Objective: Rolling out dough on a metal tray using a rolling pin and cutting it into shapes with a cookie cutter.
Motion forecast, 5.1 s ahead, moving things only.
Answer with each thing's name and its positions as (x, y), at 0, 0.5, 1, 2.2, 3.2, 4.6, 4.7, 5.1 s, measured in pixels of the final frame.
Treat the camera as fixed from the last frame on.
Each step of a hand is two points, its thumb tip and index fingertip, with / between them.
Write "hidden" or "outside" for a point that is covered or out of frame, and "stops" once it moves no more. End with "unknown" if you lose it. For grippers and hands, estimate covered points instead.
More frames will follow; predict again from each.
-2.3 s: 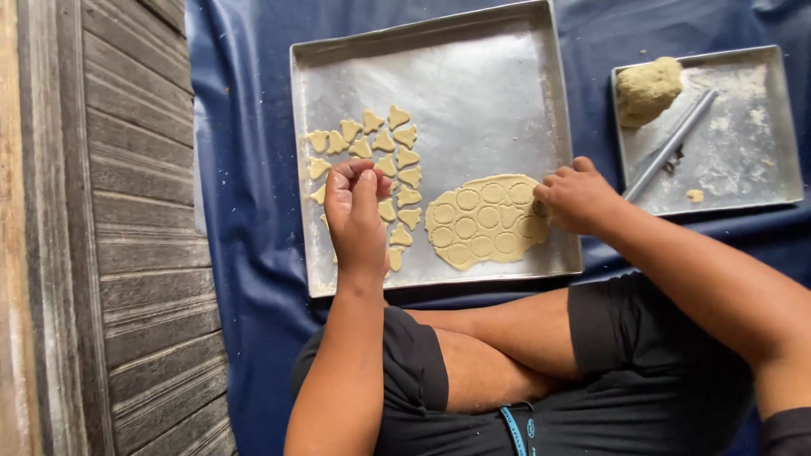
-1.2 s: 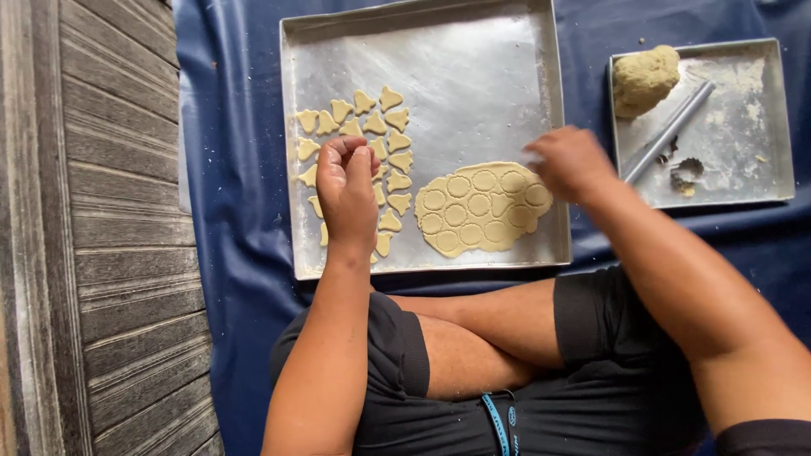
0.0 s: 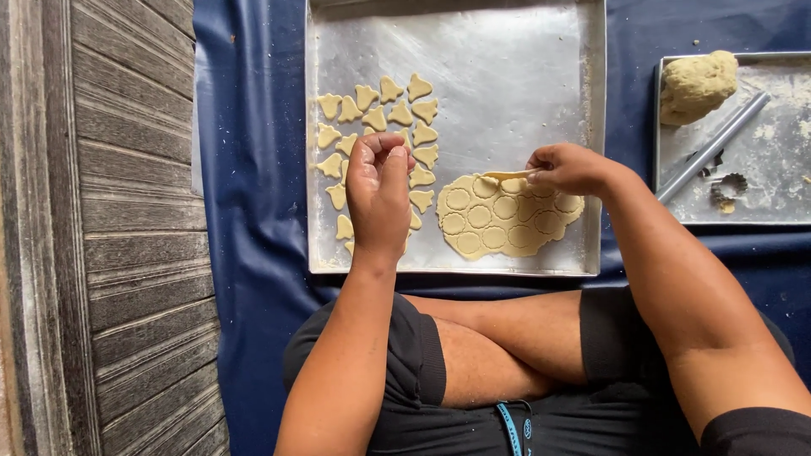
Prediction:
rolled dough sheet with round cutouts: (508, 214) (504, 218) (501, 216) (514, 211) (515, 211) (525, 209) stops
left hand: (402, 153)/(405, 145) (405, 154)/(410, 145) (401, 151)/(406, 144) (398, 150)/(402, 138) (405, 150)/(409, 141) (413, 154)/(419, 143) (427, 160)/(431, 153) (454, 244)/(446, 246)
right hand: (533, 183)/(533, 180) (510, 173)/(503, 166) (484, 175)/(486, 172) (454, 198)/(455, 191) (492, 223)/(487, 220) (469, 237)/(476, 238) (475, 237)/(481, 237) (496, 256)/(481, 243)

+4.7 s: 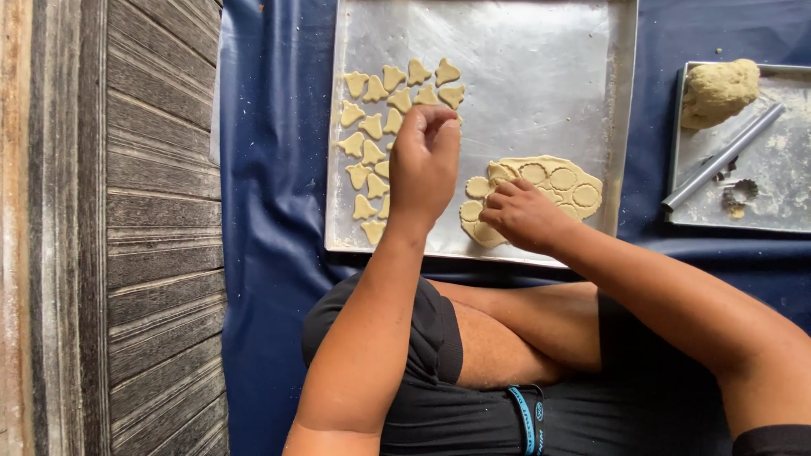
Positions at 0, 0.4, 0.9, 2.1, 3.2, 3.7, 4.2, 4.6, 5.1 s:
left hand: (457, 130)/(459, 125) (464, 229)/(454, 232) (470, 228)/(464, 231) (481, 233)/(477, 232) (509, 262)/(484, 234) (505, 261)/(500, 237) (514, 267)/(504, 234) (516, 267)/(504, 235) (520, 268)/(512, 239)
right hand: (487, 220)/(494, 221) (506, 241)/(491, 228) (513, 245)/(484, 228) (492, 240)/(495, 234) (507, 228)/(510, 222) (512, 238)/(512, 230) (520, 230)/(521, 224) (526, 223)/(520, 214) (526, 229)/(521, 211)

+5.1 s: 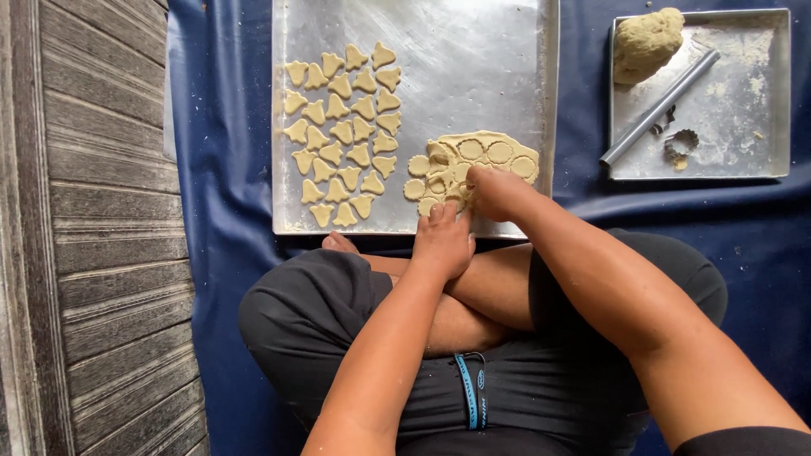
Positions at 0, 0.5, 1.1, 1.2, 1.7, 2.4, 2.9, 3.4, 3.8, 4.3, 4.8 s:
left hand: (472, 239)/(463, 213) (482, 239)/(471, 219) (486, 239)/(474, 214) (485, 240)/(475, 214) (485, 240)/(475, 218) (488, 206)/(482, 172) (495, 189)/(498, 166) (497, 193)/(492, 163) (498, 189)/(494, 166) stops
right hand: (478, 202)/(473, 186) (485, 211)/(478, 186) (492, 206)/(484, 190) (492, 201)/(484, 186) (492, 203)/(483, 191) (502, 185)/(493, 161) (517, 199)/(515, 187) (521, 183)/(522, 177) (517, 184)/(518, 176) (520, 182)/(518, 172) (519, 170)/(517, 166)

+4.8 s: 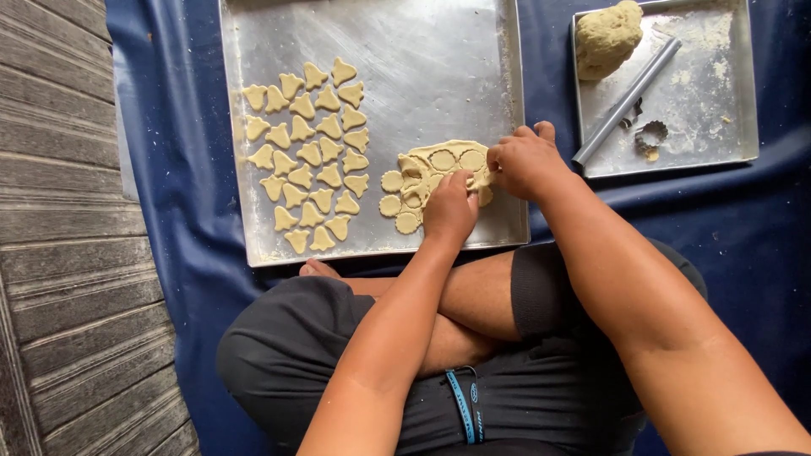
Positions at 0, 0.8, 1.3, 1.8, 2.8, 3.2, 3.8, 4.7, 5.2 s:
rolled dough sheet with round cutouts: (449, 170) (450, 156) (446, 158) (453, 165) (448, 162) (448, 163) (451, 173) (444, 184) (459, 194)
left hand: (474, 196)/(471, 178) (478, 161)/(471, 160) (477, 161)/(470, 155) (476, 183)/(469, 180) (479, 190)/(477, 158) (480, 191)/(476, 160) (470, 192)/(438, 149) (471, 208)/(458, 200) (423, 176)/(422, 165)
right hand: (500, 175)/(497, 170) (508, 155)/(501, 148) (480, 147)/(482, 143) (492, 157)/(490, 151) (499, 151)/(489, 143) (502, 157)/(491, 149) (488, 170)/(473, 178) (476, 174)/(474, 179) (484, 193)/(476, 192)

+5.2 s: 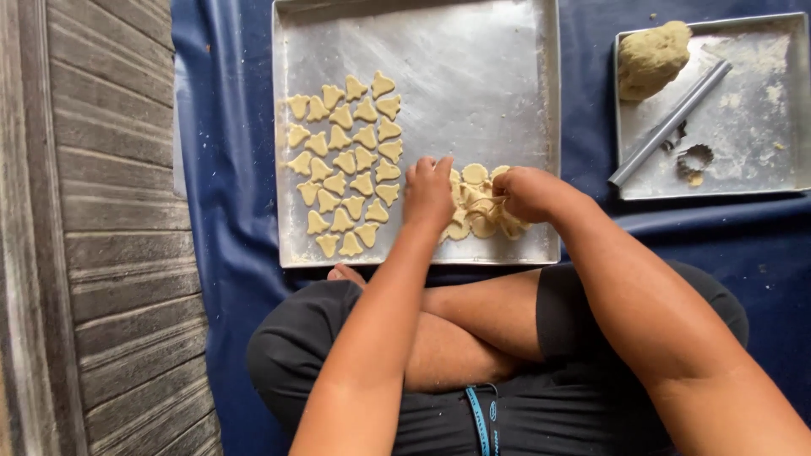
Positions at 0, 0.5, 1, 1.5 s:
rolled dough sheet with round cutouts: (482, 204) (474, 199) (471, 195) (450, 195)
left hand: (446, 184)/(445, 174) (433, 176)/(433, 167) (430, 177)/(428, 174) (437, 187)/(436, 182)
right hand: (507, 205)/(499, 203) (500, 195)/(504, 188) (497, 197)/(503, 193) (465, 189)/(467, 173)

